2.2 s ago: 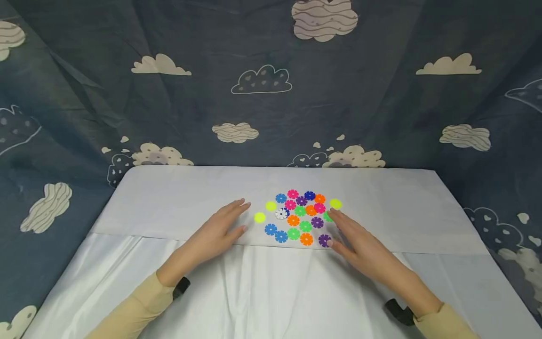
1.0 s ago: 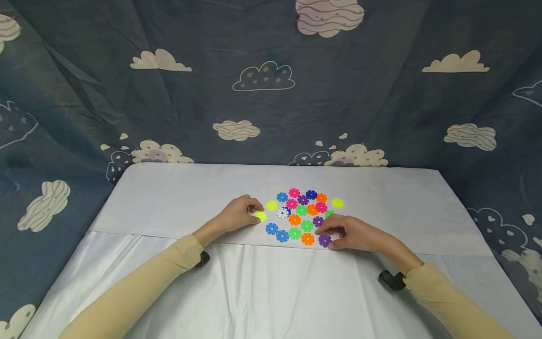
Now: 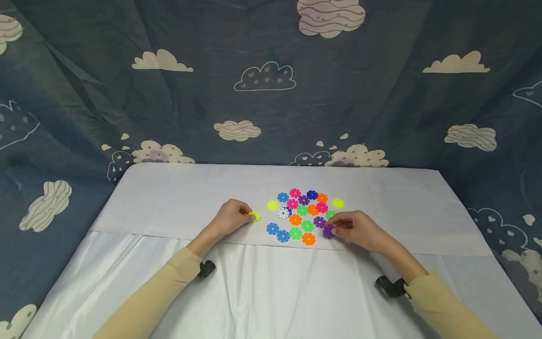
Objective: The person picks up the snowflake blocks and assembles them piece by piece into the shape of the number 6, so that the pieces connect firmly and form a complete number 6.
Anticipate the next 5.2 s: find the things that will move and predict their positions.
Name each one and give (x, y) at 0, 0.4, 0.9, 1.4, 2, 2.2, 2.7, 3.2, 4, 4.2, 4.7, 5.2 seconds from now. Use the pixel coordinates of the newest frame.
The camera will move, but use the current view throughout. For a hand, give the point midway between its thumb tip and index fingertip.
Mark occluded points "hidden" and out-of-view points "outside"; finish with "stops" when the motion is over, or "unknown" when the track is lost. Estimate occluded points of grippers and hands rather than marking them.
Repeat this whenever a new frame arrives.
yellow snowflake block: (255, 217) (250, 209) (252, 212) (264, 228) (279, 240) (281, 242) (281, 244) (267, 234) (269, 236) (270, 236) (269, 235) (267, 232)
purple snowflake block: (329, 232) (325, 228) (321, 227) (311, 233) (295, 240) (294, 241) (291, 244) (277, 233) (281, 235) (281, 234) (280, 234) (278, 230)
white snowflake block: hidden hidden hidden hidden hidden hidden (341, 238) (341, 239) (342, 239) (344, 241) (342, 239) (320, 231)
left hand: (262, 216) (259, 210) (261, 215) (271, 231) (287, 240) (290, 242) (292, 246) (278, 237) stops
right hand: (336, 230) (333, 226) (328, 223) (318, 232) (305, 241) (303, 243) (301, 246) (329, 230) (345, 238) (346, 239) (346, 238) (325, 231)

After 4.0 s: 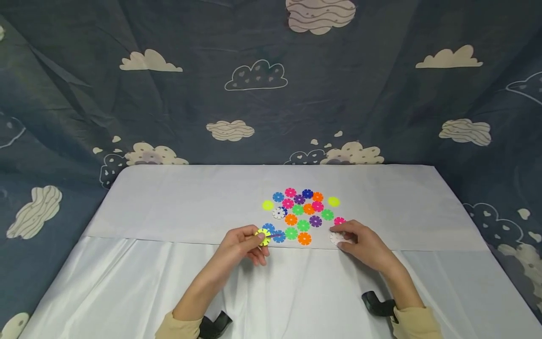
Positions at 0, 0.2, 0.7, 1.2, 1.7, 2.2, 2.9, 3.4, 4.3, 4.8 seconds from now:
yellow snowflake block: (263, 237) (264, 237) (263, 236) (261, 233) (263, 234) (271, 242) (271, 243) (272, 243) (268, 281) (255, 264)
purple snowflake block: (274, 235) (275, 235) (274, 235) (272, 231) (275, 231) (283, 242) (283, 246) (285, 245) (277, 271) (262, 253)
white snowflake block: (337, 238) (339, 240) (337, 238) (314, 230) (305, 238) (300, 241) (297, 246) (297, 245) (284, 261) (267, 243)
left hand: (273, 239) (275, 239) (275, 239) (271, 237) (274, 236) (282, 244) (282, 247) (282, 247) (289, 262) (272, 245)
right hand: (341, 237) (342, 238) (342, 237) (320, 230) (310, 236) (306, 235) (300, 242) (301, 242) (295, 245) (317, 232)

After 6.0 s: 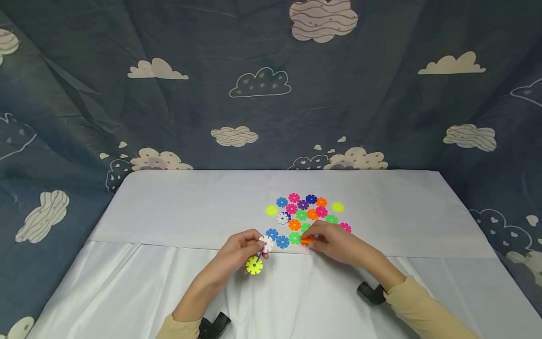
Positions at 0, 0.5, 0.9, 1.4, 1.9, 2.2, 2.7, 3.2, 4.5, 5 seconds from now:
yellow snowflake block: (254, 266) (254, 265) (254, 265) (254, 265) (260, 274) (258, 276) (261, 277) (254, 271) (250, 265) (250, 266)
purple snowflake block: (260, 255) (261, 255) (261, 255) (260, 254) (268, 262) (267, 264) (269, 266) (261, 259) (256, 255) (256, 255)
white snowflake block: (266, 244) (267, 243) (267, 245) (265, 242) (276, 252) (276, 255) (279, 259) (267, 251) (261, 244) (261, 245)
orange snowflake block: (307, 241) (309, 238) (310, 248) (303, 249) (290, 248) (287, 252) (286, 252) (276, 244) (270, 238) (271, 238)
left hand: (272, 245) (273, 245) (274, 246) (273, 242) (282, 252) (284, 253) (287, 255) (277, 248) (271, 241) (271, 241)
right hand: (312, 242) (315, 240) (316, 246) (308, 244) (299, 245) (296, 250) (294, 253) (306, 244) (300, 240) (307, 239)

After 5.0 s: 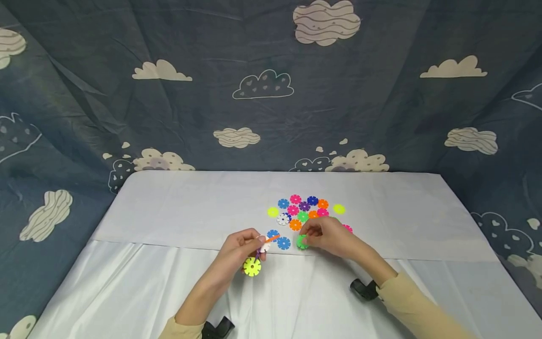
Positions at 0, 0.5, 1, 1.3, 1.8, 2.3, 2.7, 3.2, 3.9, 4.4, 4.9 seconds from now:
yellow snowflake block: (252, 266) (255, 269) (256, 274) (258, 277) (257, 279) (254, 277) (254, 285) (255, 301) (262, 288) (271, 296) (273, 303)
purple snowflake block: (258, 256) (260, 257) (263, 262) (265, 266) (264, 269) (263, 268) (261, 274) (256, 286) (258, 276) (267, 283) (269, 288)
white snowflake block: (263, 246) (266, 247) (270, 251) (272, 256) (272, 260) (270, 259) (269, 265) (257, 274) (254, 264) (263, 270) (266, 275)
orange snowflake block: (273, 239) (275, 240) (280, 246) (283, 251) (283, 255) (281, 256) (277, 258) (264, 264) (258, 251) (268, 257) (271, 260)
green snowflake block: (302, 242) (310, 242) (304, 242) (298, 248) (296, 253) (294, 255) (288, 254) (275, 256) (265, 242) (274, 249) (278, 252)
blue snowflake block: (284, 243) (284, 243) (284, 243) (284, 243) (284, 243) (284, 243) (284, 243) (284, 243) (287, 244) (298, 250) (291, 248)
left hand: (273, 242) (276, 244) (281, 249) (283, 252) (283, 256) (282, 256) (287, 252) (281, 254) (273, 242) (281, 248) (284, 251)
right hand: (309, 240) (317, 238) (310, 238) (303, 243) (301, 248) (298, 250) (294, 249) (295, 240) (293, 243) (305, 249) (299, 248)

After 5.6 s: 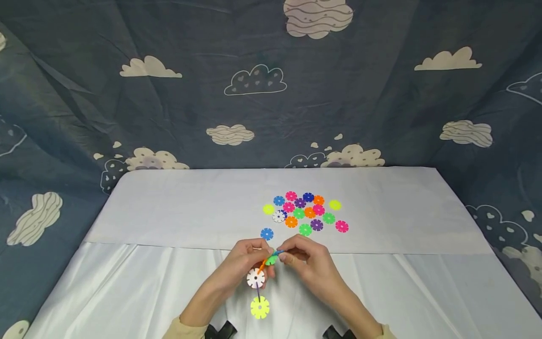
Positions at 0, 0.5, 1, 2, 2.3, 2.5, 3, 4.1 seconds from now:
yellow snowflake block: (260, 308) (253, 292) (250, 290) (253, 294) (255, 298) (254, 302) (255, 305) (284, 303)
purple snowflake block: (258, 293) (249, 279) (247, 277) (250, 280) (252, 284) (252, 288) (254, 292) (273, 295)
white snowflake block: (256, 279) (245, 266) (242, 264) (246, 267) (250, 270) (250, 273) (252, 278) (263, 286)
orange snowflake block: (263, 266) (250, 253) (247, 252) (252, 254) (256, 257) (257, 261) (259, 267) (261, 275)
green snowflake block: (272, 260) (258, 246) (255, 244) (260, 247) (264, 250) (267, 254) (269, 258) (261, 262)
blue snowflake block: (277, 253) (264, 238) (260, 237) (268, 238) (273, 243) (276, 248) (277, 253) (266, 252)
blue snowflake block: (267, 234) (267, 234) (269, 233) (288, 236) (291, 244) (292, 244) (287, 251) (273, 241)
left hand: (281, 255) (266, 242) (264, 240) (269, 244) (273, 247) (276, 251) (278, 254) (280, 242)
right hand: (286, 252) (281, 234) (274, 235) (297, 235) (299, 239) (298, 241) (293, 246) (322, 225)

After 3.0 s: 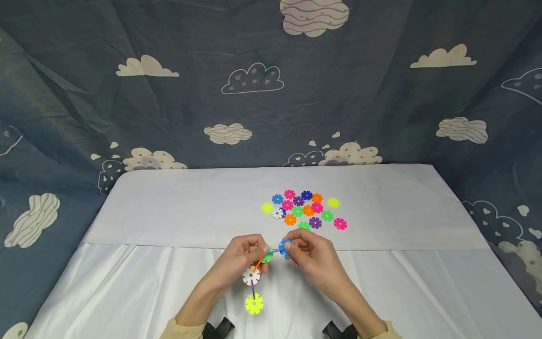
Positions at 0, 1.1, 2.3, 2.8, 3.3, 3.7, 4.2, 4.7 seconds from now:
yellow snowflake block: (254, 303) (283, 300) (293, 288) (293, 300) (291, 310) (289, 310) (287, 315) (289, 310)
purple snowflake block: (253, 290) (273, 292) (281, 284) (280, 293) (279, 301) stops
white snowflake block: (252, 276) (262, 284) (269, 280) (267, 286) (268, 293) stops
orange snowflake block: (258, 265) (260, 272) (265, 269) (263, 273) (264, 279) (262, 279) (261, 282) (265, 283)
green snowflake block: (268, 256) (260, 260) (259, 257) (259, 260) (262, 266) (260, 266) (260, 268) (262, 270)
blue snowflake block: (275, 250) (265, 250) (263, 245) (263, 249) (267, 254) (265, 255) (266, 257) (267, 259)
blue snowflake block: (285, 249) (272, 239) (265, 233) (269, 237) (274, 243) (272, 244) (274, 247) (273, 247)
purple snowflake block: (315, 222) (314, 222) (321, 226) (312, 231) (292, 238) (286, 241) (281, 245) (282, 243)
left hand: (276, 252) (279, 240) (273, 236) (276, 238) (280, 243) stops
right hand: (292, 243) (320, 223) (325, 225) (318, 229) (299, 235) (295, 241) (292, 245) (294, 239)

